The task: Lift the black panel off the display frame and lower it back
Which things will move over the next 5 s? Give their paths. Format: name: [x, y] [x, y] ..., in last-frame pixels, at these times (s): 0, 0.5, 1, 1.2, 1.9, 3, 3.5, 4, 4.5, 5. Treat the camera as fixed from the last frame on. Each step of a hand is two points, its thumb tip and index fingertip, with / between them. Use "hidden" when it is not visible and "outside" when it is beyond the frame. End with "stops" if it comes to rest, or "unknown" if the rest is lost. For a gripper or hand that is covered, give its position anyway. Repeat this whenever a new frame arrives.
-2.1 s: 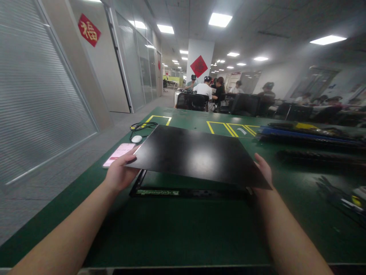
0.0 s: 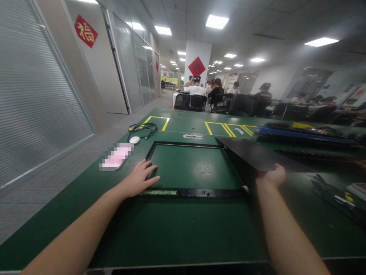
black flat panel: [259, 154] [257, 153] [256, 153] [256, 153] [253, 154] [253, 152] [227, 142] [193, 150] [183, 152] [183, 155]
left hand: [159, 178]/[157, 168] [159, 178]/[157, 167] [159, 178]/[156, 167] [159, 178]/[156, 167] [159, 178]/[157, 167] [159, 177]/[157, 166] [144, 153]/[150, 150] [129, 153]/[131, 145] [123, 154]/[128, 145] [127, 157]/[131, 147]
right hand: [275, 163]/[274, 161] [269, 165]/[271, 164] [268, 166]/[271, 165] [267, 166]/[271, 165] [261, 169]/[263, 166] [260, 162]/[264, 162] [259, 159]/[260, 155] [243, 160]/[240, 156] [234, 163]/[232, 158] [237, 164]/[238, 162]

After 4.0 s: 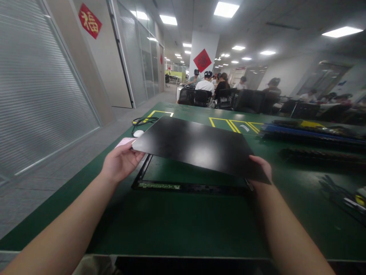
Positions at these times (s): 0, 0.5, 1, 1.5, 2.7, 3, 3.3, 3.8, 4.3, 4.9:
black flat panel: [197, 145] [187, 147] [187, 150] [188, 150] [190, 153] [190, 152] [191, 153] [191, 153] [191, 154] [193, 156]
left hand: [134, 146]/[136, 138] [128, 146]/[133, 138] [132, 149]/[135, 140] [138, 153]/[143, 144] [145, 157]/[145, 150] [145, 158]/[146, 150] [145, 157]/[144, 149] [146, 158]/[146, 151] [148, 152]/[149, 150] [152, 159]/[153, 150]
right hand: [248, 157]/[245, 153] [239, 161]/[237, 156] [242, 162]/[243, 159] [243, 160]/[243, 159] [243, 161]/[244, 160] [243, 160]/[245, 160] [244, 161]/[246, 160] [243, 160]/[245, 161] [240, 163]/[240, 164] [241, 164]/[240, 165]

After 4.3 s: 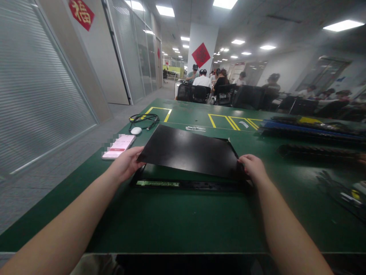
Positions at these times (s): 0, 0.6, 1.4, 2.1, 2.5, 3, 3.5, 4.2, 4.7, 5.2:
left hand: [146, 149]/[147, 147] [151, 156]/[152, 147] [153, 158]/[155, 151] [152, 159]/[156, 151] [152, 159]/[154, 152] [152, 160]/[153, 152] [151, 160]/[152, 153] [152, 159]/[153, 148] [152, 159]/[153, 149] [153, 157]/[152, 148]

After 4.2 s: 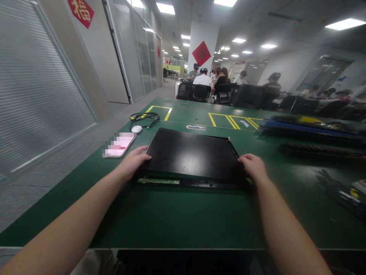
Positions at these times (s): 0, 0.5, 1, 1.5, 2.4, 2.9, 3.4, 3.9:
left hand: [153, 158]/[153, 147] [152, 158]/[153, 147] [154, 155]/[152, 147] [154, 157]/[153, 146] [154, 160]/[151, 153] stops
right hand: [240, 159]/[239, 161] [241, 158]/[239, 158] [238, 163]/[235, 159] [237, 165]/[233, 159] [238, 166]/[234, 158] stops

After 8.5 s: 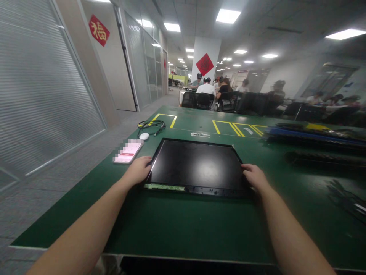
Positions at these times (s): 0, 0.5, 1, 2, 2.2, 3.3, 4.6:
black flat panel: [196, 164] [196, 160] [194, 160] [197, 162] [198, 162] [201, 154] hidden
left hand: [151, 165]/[155, 163] [153, 159]/[154, 154] [156, 160]/[153, 153] [161, 159]/[157, 163] [165, 163]/[159, 163] [161, 156]/[158, 153] [166, 174]/[163, 162]
right hand: [244, 173]/[238, 166] [244, 172]/[240, 166] [245, 172]/[240, 166] [243, 171]/[239, 166] [243, 171]/[239, 166] [247, 162]/[244, 159] unknown

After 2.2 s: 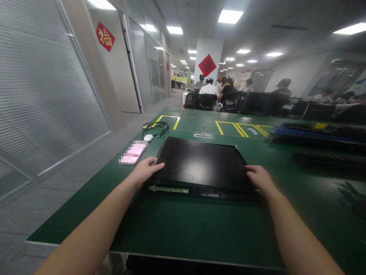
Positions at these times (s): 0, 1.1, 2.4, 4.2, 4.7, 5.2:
black flat panel: [201, 163] [205, 155] hidden [268, 158] [258, 151] [249, 145]
left hand: [168, 164]/[163, 164] [165, 157]/[162, 155] [170, 175]/[167, 163] [170, 176]/[167, 165] [170, 175]/[168, 165] [163, 158]/[164, 154]
right hand: [248, 173]/[243, 168] [252, 163]/[249, 160] unknown

